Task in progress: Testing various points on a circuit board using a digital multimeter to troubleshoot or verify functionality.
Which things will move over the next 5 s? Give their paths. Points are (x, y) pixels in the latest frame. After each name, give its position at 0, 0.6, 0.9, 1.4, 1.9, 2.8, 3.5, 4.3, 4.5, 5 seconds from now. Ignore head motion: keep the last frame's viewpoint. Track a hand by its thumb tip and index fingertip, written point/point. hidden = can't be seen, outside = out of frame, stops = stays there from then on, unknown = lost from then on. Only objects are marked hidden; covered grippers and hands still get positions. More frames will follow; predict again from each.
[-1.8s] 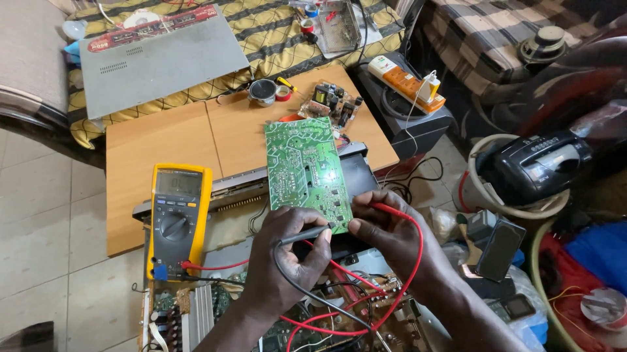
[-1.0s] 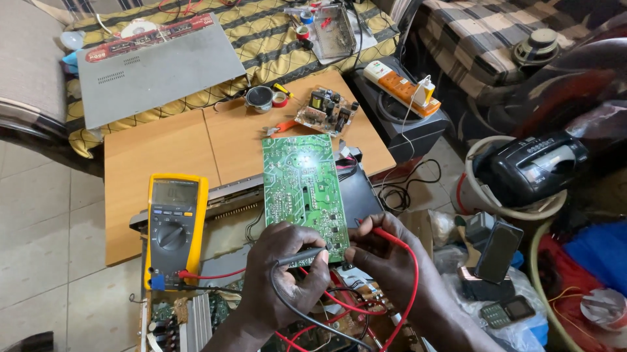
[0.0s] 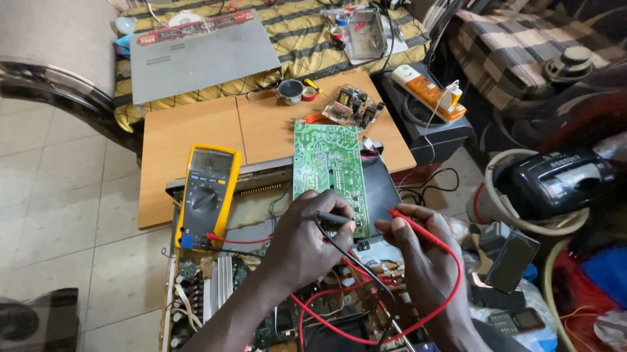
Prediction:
black multimeter probe: (334, 218) (327, 232) (329, 230) (327, 228) (326, 224) (329, 230) stops
red multimeter probe: (413, 226) (405, 228) stops
right hand: (400, 220)/(395, 212) (390, 226)/(382, 221) (391, 225)/(381, 222) (391, 227)/(383, 225) (388, 223)/(381, 220) (383, 226)/(376, 226) (385, 230)/(376, 229) (385, 231)/(375, 230) (385, 227)/(377, 219) (383, 231)/(376, 228)

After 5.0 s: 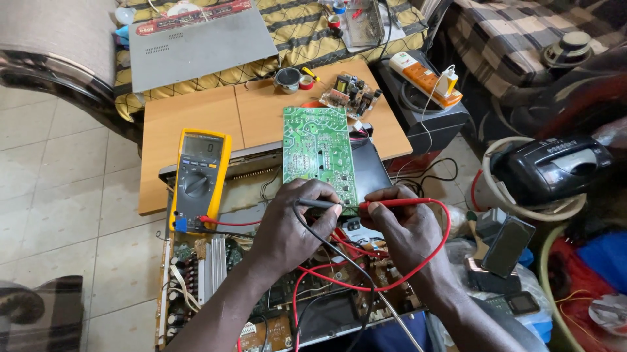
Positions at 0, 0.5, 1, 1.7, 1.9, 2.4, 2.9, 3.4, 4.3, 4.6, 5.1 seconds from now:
red multimeter probe: (390, 203) (391, 202) (390, 202) (384, 204) (383, 207) (384, 206) (383, 205) (390, 203) (380, 216) stops
right hand: (372, 206)/(365, 204) (372, 204)/(364, 205) (373, 204)/(364, 203) (363, 206)/(366, 204) (362, 208)/(369, 208) (363, 208)/(370, 206) (364, 208)/(370, 207) (368, 204)/(373, 204) (360, 219)/(366, 214) stops

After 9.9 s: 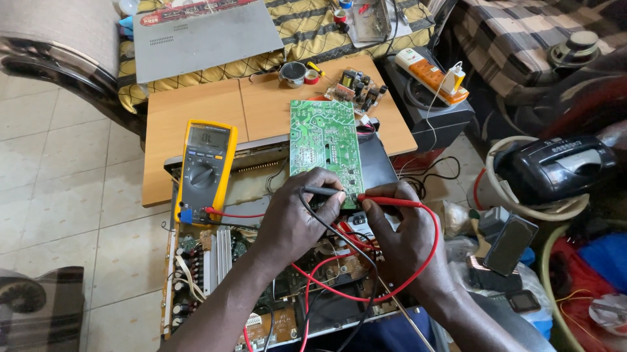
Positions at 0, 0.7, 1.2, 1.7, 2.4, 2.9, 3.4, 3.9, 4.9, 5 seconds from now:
red multimeter probe: (386, 200) (386, 200) (385, 200) (386, 200) (386, 200) (389, 198) (386, 179) (379, 179) (380, 172) (381, 171)
right hand: (366, 203)/(366, 199) (365, 203)/(367, 198) (366, 203)/(366, 199) (365, 203)/(367, 198) (365, 202)/(367, 198) (368, 199)/(368, 195) (373, 185)/(369, 173) (362, 188)/(359, 177) (365, 183)/(363, 175) (364, 182)/(362, 176)

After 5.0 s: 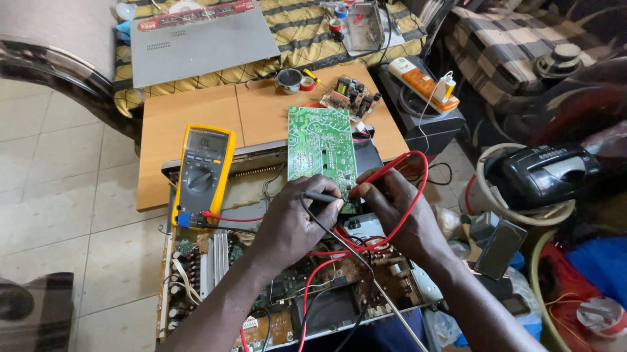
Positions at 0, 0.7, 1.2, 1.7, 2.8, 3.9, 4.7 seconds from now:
red multimeter probe: (375, 175) (371, 164) (375, 161) stops
right hand: (360, 186)/(357, 180) (355, 173)/(349, 172) (364, 174)/(355, 174) stops

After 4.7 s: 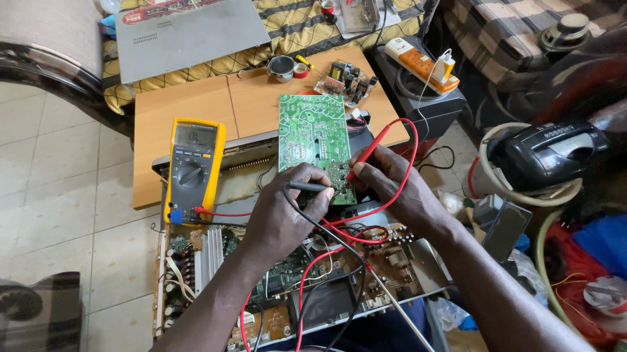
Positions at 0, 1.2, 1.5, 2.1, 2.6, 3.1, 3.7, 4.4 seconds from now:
black multimeter probe: (308, 186) (307, 187) (307, 187) (307, 187) (309, 187) (304, 182) (308, 167) (292, 176)
red multimeter probe: (369, 150) (369, 150) (368, 150) (369, 150) (369, 149) (381, 147) (385, 157) (378, 181)
left hand: (328, 192)/(329, 185) (329, 193)/(330, 186) (329, 193)/(330, 185) (329, 193)/(330, 185) (329, 194)/(331, 186) (328, 187)/(327, 180) (326, 177)/(329, 173) (314, 183)/(313, 185)
right hand: (356, 165)/(346, 166) (357, 166)/(348, 166) (357, 166)/(348, 166) (357, 165)/(349, 166) (356, 166)/(347, 166) (370, 156)/(361, 158) (368, 164)/(365, 160) (357, 185)/(358, 182)

